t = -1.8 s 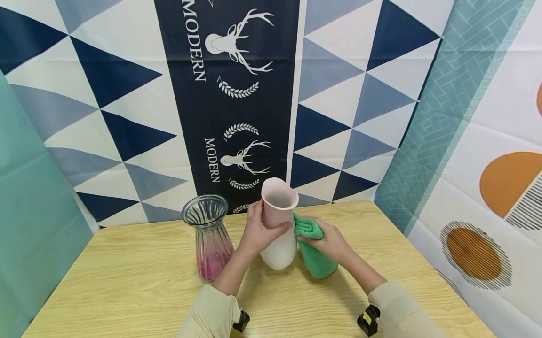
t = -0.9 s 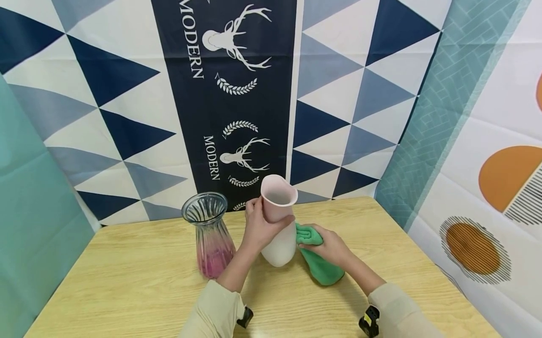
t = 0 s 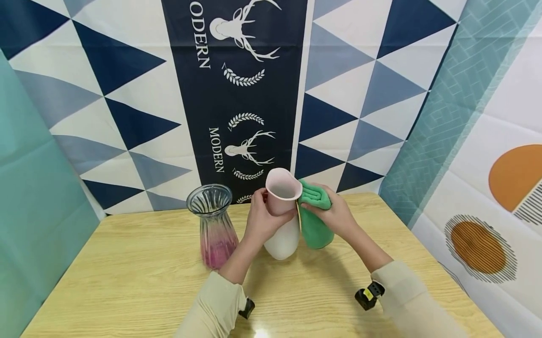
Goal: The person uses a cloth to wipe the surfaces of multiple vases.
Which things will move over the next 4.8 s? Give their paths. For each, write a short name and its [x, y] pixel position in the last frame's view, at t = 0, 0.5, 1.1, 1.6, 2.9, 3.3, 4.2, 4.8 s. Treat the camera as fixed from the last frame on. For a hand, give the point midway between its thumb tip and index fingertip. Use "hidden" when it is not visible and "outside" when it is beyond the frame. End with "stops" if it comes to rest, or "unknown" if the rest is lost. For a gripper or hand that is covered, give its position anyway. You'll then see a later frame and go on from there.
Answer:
folded green cloth: [316, 215] [312, 213] [312, 221] [314, 226] [318, 244] [320, 249] [316, 218] [313, 214]
right hand: [315, 194] [311, 194] [308, 200] [309, 206] [311, 225] [312, 229] [316, 199] [312, 194]

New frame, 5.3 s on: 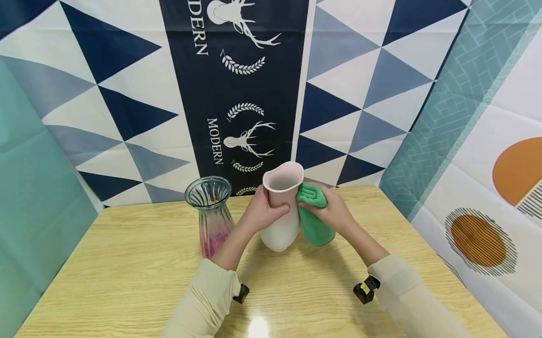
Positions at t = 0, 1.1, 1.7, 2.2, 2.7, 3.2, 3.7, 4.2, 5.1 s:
folded green cloth: [315, 214] [318, 232] [320, 238] [321, 238] [320, 225] [319, 211] [316, 211] [318, 216] [320, 229]
right hand: [312, 195] [313, 214] [313, 219] [314, 217] [317, 205] [318, 190] [313, 190] [313, 196] [315, 211]

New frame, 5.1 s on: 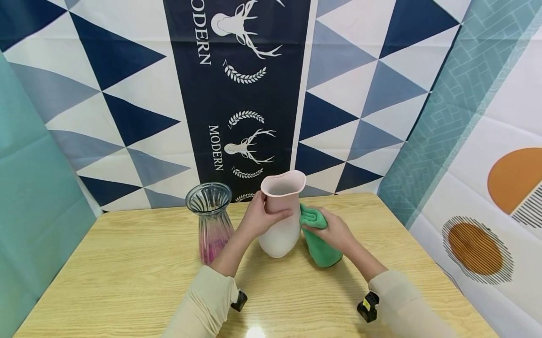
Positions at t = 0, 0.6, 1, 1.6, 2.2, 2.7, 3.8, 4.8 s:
folded green cloth: [319, 236] [321, 236] [318, 219] [317, 216] [318, 223] [320, 230] [322, 235] [317, 220]
right hand: [314, 217] [316, 216] [318, 198] [316, 195] [314, 202] [315, 211] [317, 216] [315, 200]

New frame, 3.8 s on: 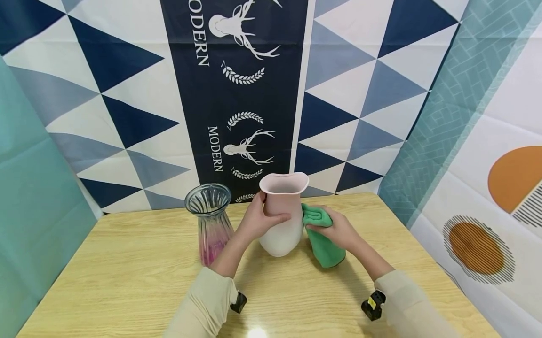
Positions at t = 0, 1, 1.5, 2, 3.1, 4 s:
folded green cloth: [322, 236] [317, 220] [318, 227] [320, 235] [322, 241] [331, 225]
right hand: [317, 216] [314, 201] [314, 207] [314, 216] [322, 226] [329, 225]

